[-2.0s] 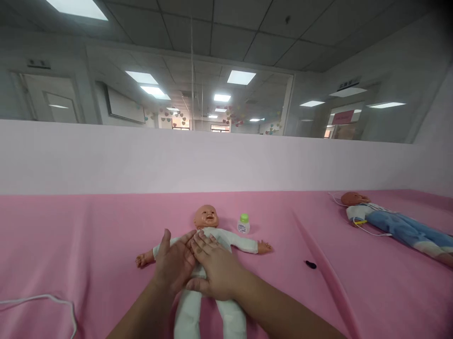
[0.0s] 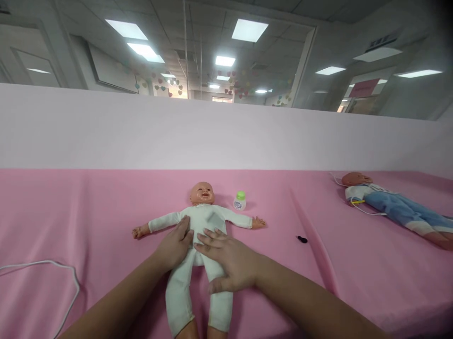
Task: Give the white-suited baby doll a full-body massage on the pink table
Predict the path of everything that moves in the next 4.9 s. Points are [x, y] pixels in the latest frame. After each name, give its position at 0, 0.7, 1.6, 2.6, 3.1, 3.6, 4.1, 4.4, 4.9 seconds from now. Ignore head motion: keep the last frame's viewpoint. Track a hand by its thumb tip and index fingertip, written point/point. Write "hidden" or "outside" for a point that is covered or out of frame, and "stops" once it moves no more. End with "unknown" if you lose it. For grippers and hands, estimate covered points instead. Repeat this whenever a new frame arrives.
right hand: [205, 295]/[194, 241] [215, 225]/[217, 209] [217, 228]/[216, 211] [208, 224]/[211, 207] [214, 226]/[214, 209] [214, 229]/[213, 209] [197, 254]/[186, 241] [198, 241]/[195, 219] [210, 226]/[216, 207]

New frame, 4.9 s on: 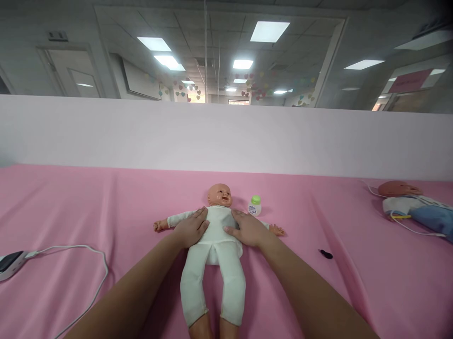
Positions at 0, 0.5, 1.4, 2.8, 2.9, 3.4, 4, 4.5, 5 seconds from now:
left hand: [209, 222]/[208, 210] [228, 249]/[229, 228] [207, 223]/[203, 211] [169, 225]/[173, 215] unknown
right hand: [224, 228]/[230, 210] [226, 230]/[230, 211] [224, 232]/[230, 212] [250, 226]/[253, 212] [262, 232]/[257, 213] [277, 237]/[275, 237] [270, 224]/[272, 223] [271, 210]/[272, 214] [269, 210]/[269, 218]

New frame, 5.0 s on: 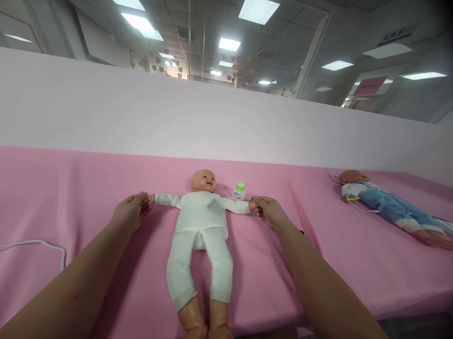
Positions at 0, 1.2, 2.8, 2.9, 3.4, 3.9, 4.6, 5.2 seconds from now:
left hand: [146, 195]/[146, 195] [151, 201]/[152, 197] [149, 202]/[152, 199] [151, 203]/[153, 199] [148, 197]/[151, 200] [155, 203]/[156, 199] [153, 204]/[156, 199] [151, 200]/[153, 201]
right hand: [253, 196]/[252, 203] [250, 202]/[250, 200] [252, 199]/[251, 201] [252, 200]/[251, 200] [251, 198]/[251, 204] [249, 205]/[249, 202] [250, 202]/[249, 202] [250, 199]/[249, 206]

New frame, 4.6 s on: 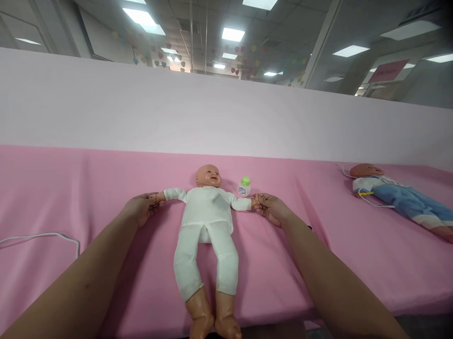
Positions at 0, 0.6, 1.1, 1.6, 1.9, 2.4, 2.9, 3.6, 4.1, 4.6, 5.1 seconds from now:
left hand: [159, 199]/[161, 194] [157, 195]/[159, 196] [160, 197]/[155, 195] [164, 188]/[158, 188] [197, 201]/[194, 198] [197, 207]/[202, 202] [155, 194]/[156, 194] [197, 206]/[200, 201] [187, 198]/[190, 194] [161, 191]/[159, 192] [193, 199]/[194, 191]
right hand: [256, 197]/[254, 197] [255, 194]/[254, 201] [258, 198]/[258, 198] [258, 194]/[264, 188] [229, 200]/[225, 193] [225, 209]/[215, 203] [252, 192]/[257, 190] [228, 209]/[219, 196] [237, 197]/[237, 186] [253, 193]/[262, 189] [228, 203]/[225, 191]

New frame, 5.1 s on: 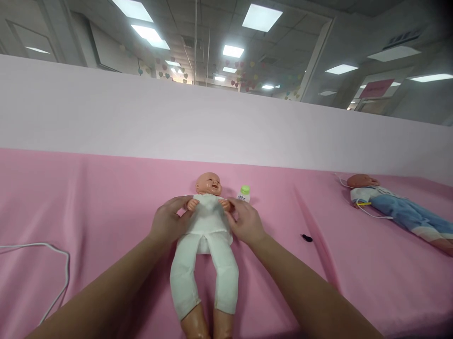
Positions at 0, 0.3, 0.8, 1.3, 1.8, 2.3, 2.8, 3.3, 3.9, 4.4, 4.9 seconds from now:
left hand: [193, 208]/[194, 200] [195, 216]/[201, 207] [162, 194]/[159, 196] [166, 195]/[163, 197] [196, 217]/[200, 215] [167, 195]/[164, 197] [161, 196]/[160, 197] [197, 215]/[197, 216] [160, 196]/[160, 197] [159, 198]/[157, 198] [195, 210]/[198, 205]
right hand: [228, 212]/[225, 200] [223, 221]/[212, 216] [255, 198]/[263, 193] [253, 198]/[263, 191] [223, 222]/[213, 221] [251, 201]/[257, 196] [255, 201]/[261, 197] [223, 220]/[214, 214] [253, 197]/[258, 196] [254, 201]/[258, 199] [225, 217]/[220, 208]

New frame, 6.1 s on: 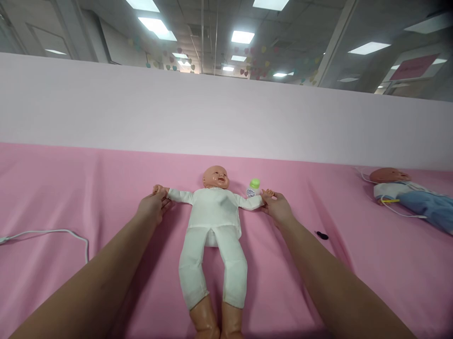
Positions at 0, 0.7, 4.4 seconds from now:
left hand: [167, 190]/[166, 191] [203, 208]/[208, 206] [176, 306]/[162, 267]

